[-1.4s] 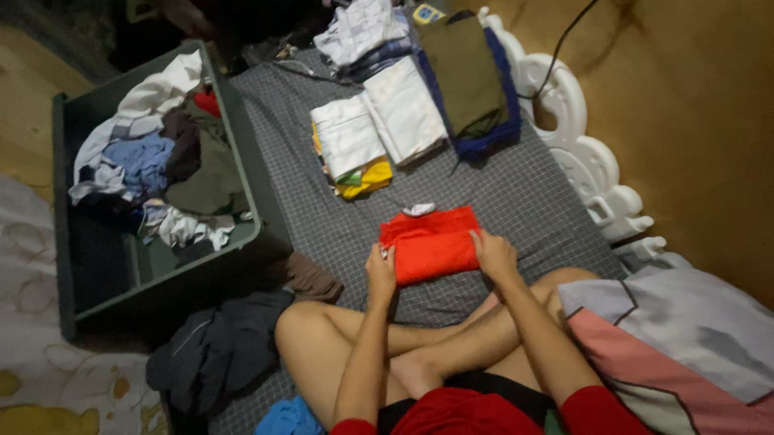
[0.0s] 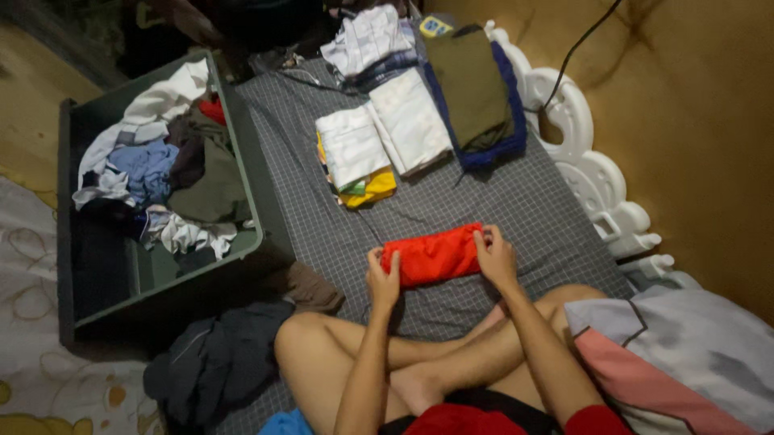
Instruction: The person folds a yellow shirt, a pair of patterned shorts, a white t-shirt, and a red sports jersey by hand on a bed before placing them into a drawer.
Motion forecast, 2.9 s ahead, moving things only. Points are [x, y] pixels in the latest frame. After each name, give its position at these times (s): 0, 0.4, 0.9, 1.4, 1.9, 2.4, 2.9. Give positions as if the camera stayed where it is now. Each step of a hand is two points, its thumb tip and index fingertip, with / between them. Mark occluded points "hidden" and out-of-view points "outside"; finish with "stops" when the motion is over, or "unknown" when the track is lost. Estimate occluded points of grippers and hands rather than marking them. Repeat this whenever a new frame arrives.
red sports jersey: [433, 256] [433, 254] [423, 251] [416, 258] [387, 78] [396, 98] [349, 98]
left hand: [395, 253]/[382, 249] [388, 254]/[380, 248] [400, 254]/[376, 255] [387, 234]/[383, 229] [363, 226]/[370, 223] [367, 230]/[370, 227] [372, 227]/[379, 226]
right hand: [476, 233]/[483, 229] [477, 235]/[484, 234] [429, 260]/[429, 224] [431, 265]/[417, 254] [414, 82]/[403, 71] [413, 99]/[427, 100] [270, 160]/[261, 143]

